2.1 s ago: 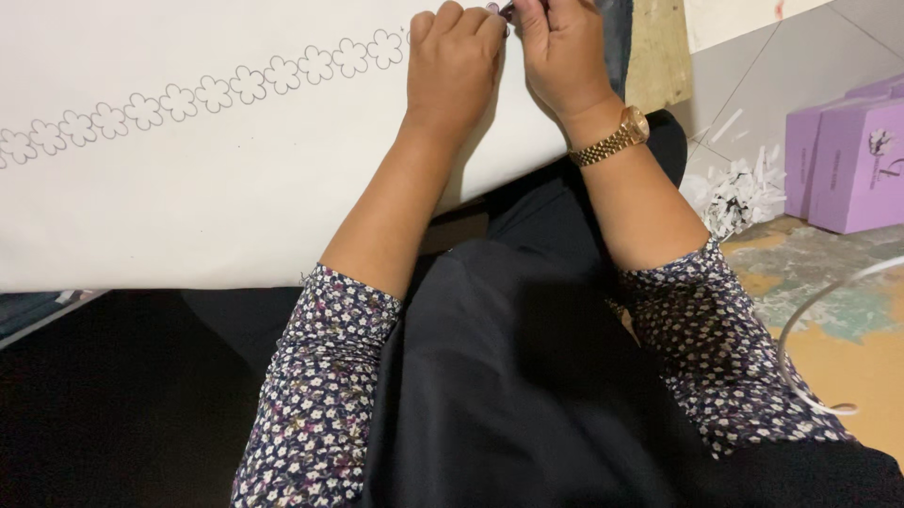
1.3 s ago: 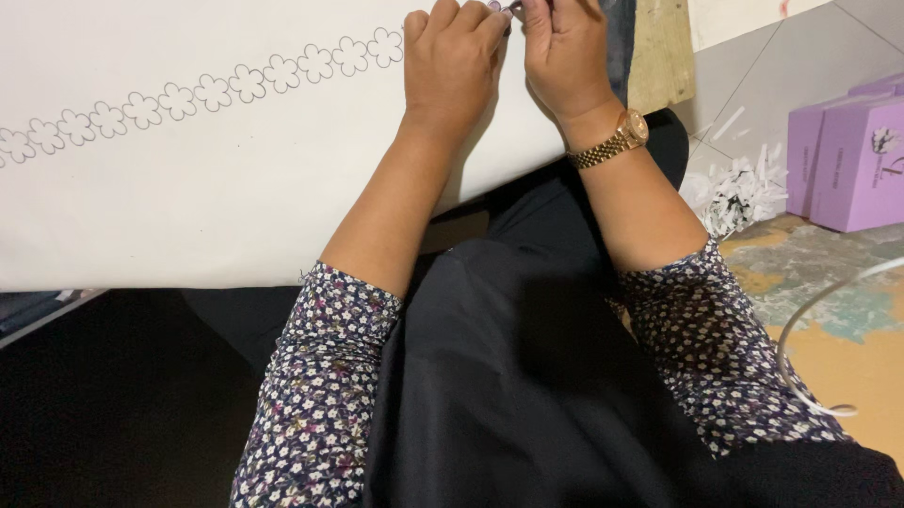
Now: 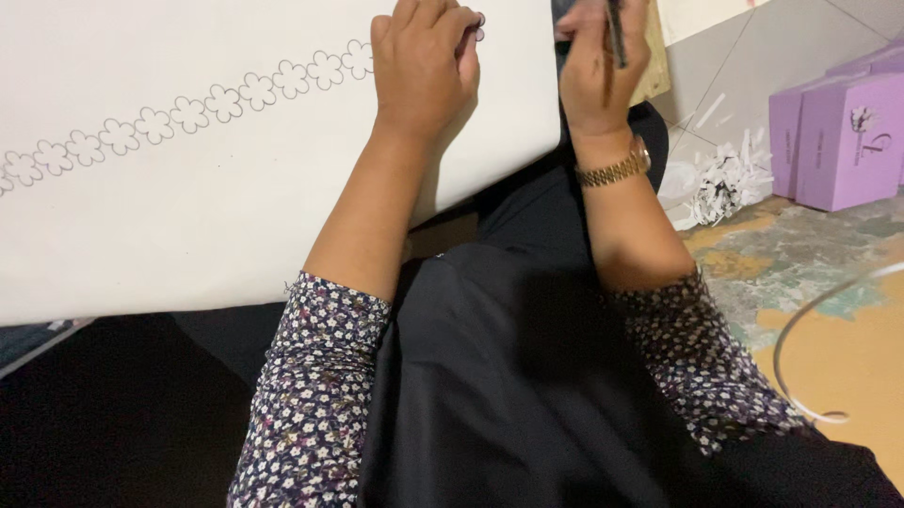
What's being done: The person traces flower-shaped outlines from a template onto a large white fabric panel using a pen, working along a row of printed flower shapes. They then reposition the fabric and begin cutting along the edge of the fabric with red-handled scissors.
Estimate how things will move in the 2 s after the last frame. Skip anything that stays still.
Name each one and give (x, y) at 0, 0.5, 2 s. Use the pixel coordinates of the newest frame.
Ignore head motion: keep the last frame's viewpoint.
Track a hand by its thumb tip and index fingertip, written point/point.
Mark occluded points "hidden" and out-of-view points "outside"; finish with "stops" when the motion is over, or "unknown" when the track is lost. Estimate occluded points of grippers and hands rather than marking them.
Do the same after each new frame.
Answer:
black pen: (616, 31) (584, 69) (495, 108)
right hand: (578, 2)/outside (565, 36)/(597, 16) (494, 139)/(488, 129)

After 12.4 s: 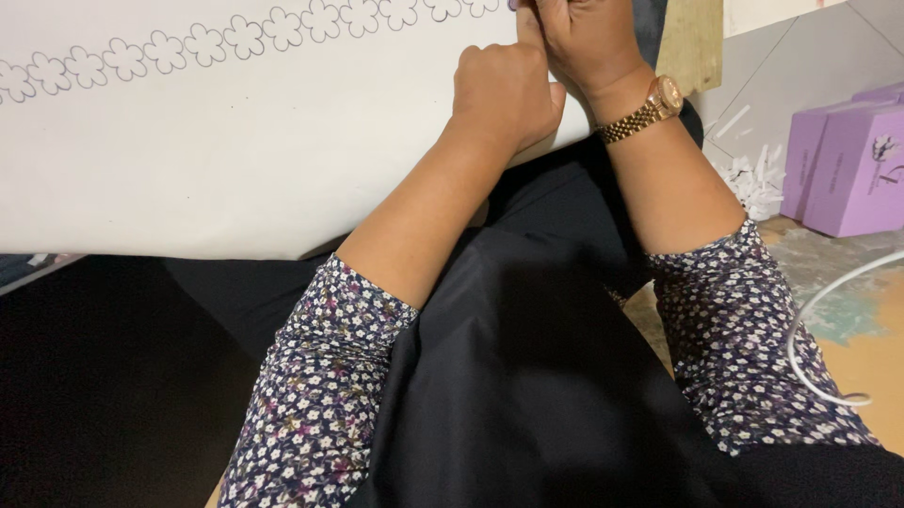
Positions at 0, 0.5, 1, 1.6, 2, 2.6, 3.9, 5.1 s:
black pen: hidden hidden (567, 3) (570, 43) (570, 36) (563, 46) (564, 33) (623, 21)
purple flower template: (516, 4) (516, 4) (516, 4) (548, 8) outside (538, 9) outside outside
left hand: (554, 90)/(515, 1) (542, 89)/outside (512, 68)/outside (529, 81)/outside (526, 85)/outside (524, 91)/(516, 3) (528, 86)/outside (533, 84)/outside

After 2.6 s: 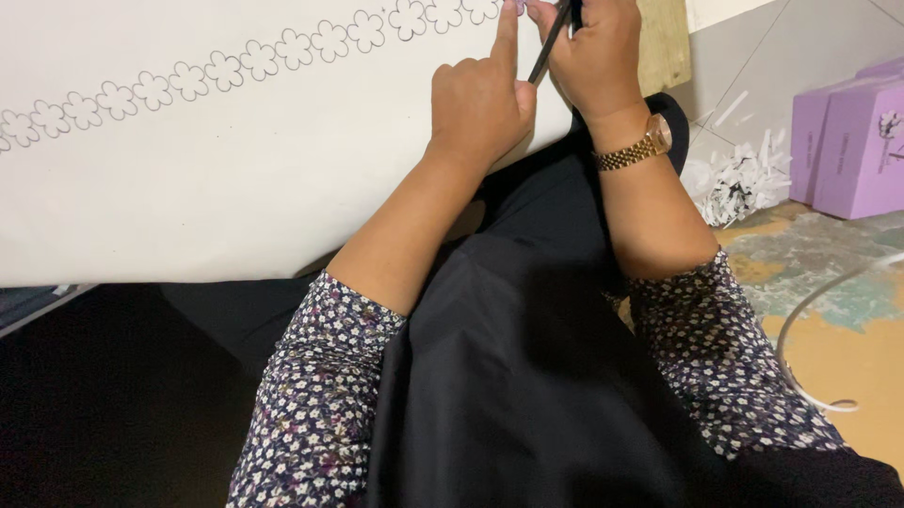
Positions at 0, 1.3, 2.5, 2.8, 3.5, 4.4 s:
black pen: (551, 40) (551, 26) (612, 10) outside (561, 26) (549, 30)
purple flower template: (520, 4) outside outside outside outside outside
right hand: (534, 7)/outside outside outside outside outside outside

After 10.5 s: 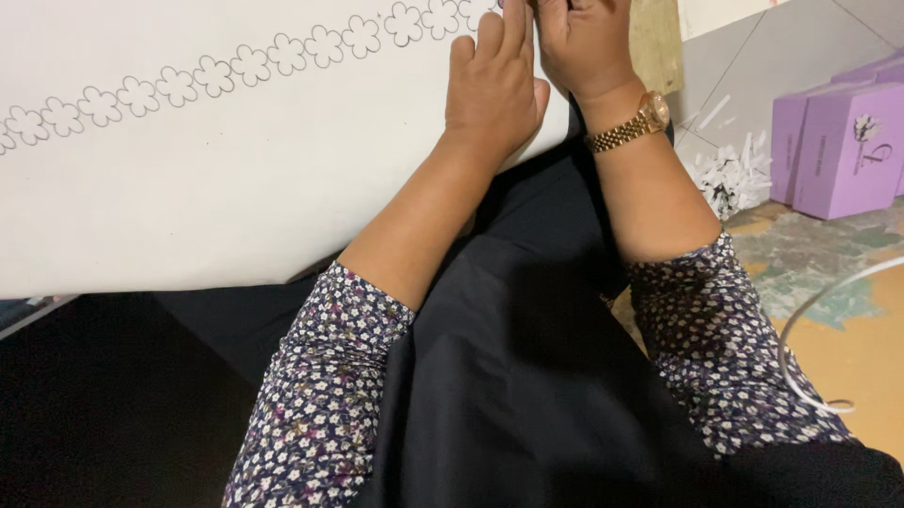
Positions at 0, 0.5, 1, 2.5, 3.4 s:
left hand: (535, 84)/(517, 6) (534, 79)/outside (537, 86)/(517, 2) (530, 106)/(511, 26) (531, 111)/(519, 29)

